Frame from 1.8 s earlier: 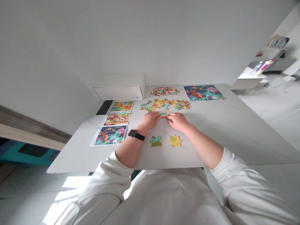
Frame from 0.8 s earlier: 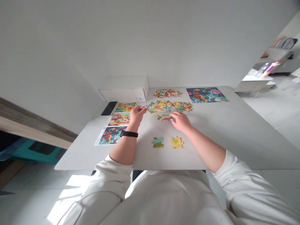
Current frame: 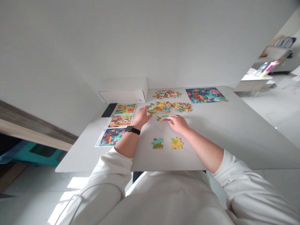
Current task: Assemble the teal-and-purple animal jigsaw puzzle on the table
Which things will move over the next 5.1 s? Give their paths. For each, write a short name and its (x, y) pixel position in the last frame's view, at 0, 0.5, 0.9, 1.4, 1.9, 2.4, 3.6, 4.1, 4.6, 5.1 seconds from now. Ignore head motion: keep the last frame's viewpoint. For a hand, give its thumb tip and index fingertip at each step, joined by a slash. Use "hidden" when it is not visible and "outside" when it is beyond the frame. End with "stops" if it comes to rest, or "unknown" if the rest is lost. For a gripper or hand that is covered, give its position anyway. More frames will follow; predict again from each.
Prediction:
green and yellow puzzle piece: (152, 111) (152, 111) (164, 119) (165, 124) (163, 123) (168, 139) (167, 144) (169, 144) (168, 144) (167, 143)
left hand: (150, 115)/(150, 108) (153, 114)/(152, 107) (164, 123)/(165, 111) (163, 124)/(160, 126) (162, 122)/(159, 127) (158, 135)/(157, 133) (158, 147)/(164, 143) stops
right hand: (169, 122)/(166, 120) (170, 120)/(167, 119) (168, 114)/(168, 116) (168, 121)/(171, 123) (168, 128)/(165, 122) (172, 141)/(168, 138) (172, 146)/(168, 139) (176, 147)/(170, 140) (176, 147)/(171, 144) (175, 147)/(170, 146)

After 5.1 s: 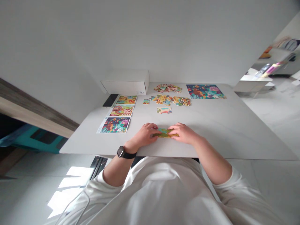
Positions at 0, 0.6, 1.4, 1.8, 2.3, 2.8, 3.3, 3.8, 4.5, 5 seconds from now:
teal puzzle piece with orange leaves: (146, 101) (146, 101) (146, 102) (147, 105) (159, 111) (168, 121) (167, 120) (164, 119) (150, 129) (149, 132)
left hand: (156, 137)/(162, 134) (145, 107)/(145, 102) (145, 105)/(145, 102) (147, 108)/(145, 102) (160, 112)/(155, 110) (166, 116)/(164, 120) (167, 119)/(164, 119) (163, 118)/(161, 113) (147, 130)/(148, 126) (148, 132)/(151, 128)
right hand: (172, 137)/(167, 137) (176, 124)/(171, 121) (180, 121)/(176, 118) (180, 120)/(176, 118) (176, 121)/(174, 117) (171, 122)/(173, 126) (171, 123)/(171, 116) (171, 125)/(169, 115) (169, 137)/(165, 135) (170, 137)/(165, 135)

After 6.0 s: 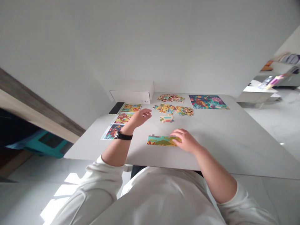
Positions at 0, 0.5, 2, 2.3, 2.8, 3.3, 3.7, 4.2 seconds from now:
yellow and blue puzzle piece: (156, 107) (156, 107) (164, 119) (165, 121) (166, 121) (165, 121) (164, 123) (153, 129)
left hand: (151, 116)/(151, 113) (153, 107)/(154, 104) (162, 119)/(158, 121) (164, 121)/(161, 123) (159, 118)/(155, 123) (159, 118)/(156, 122) (163, 125)/(159, 123) (153, 131)/(153, 126)
right hand: (173, 139)/(169, 137) (178, 133)/(174, 126) (176, 113)/(173, 118) (169, 120)/(170, 126) (170, 120)/(172, 126) (169, 121)/(170, 126) (166, 124)/(167, 129) (164, 134)/(161, 132)

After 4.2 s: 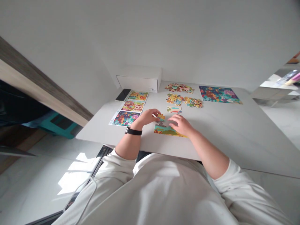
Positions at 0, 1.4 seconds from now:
right hand: (170, 124)/(167, 121) (164, 131)/(160, 126)

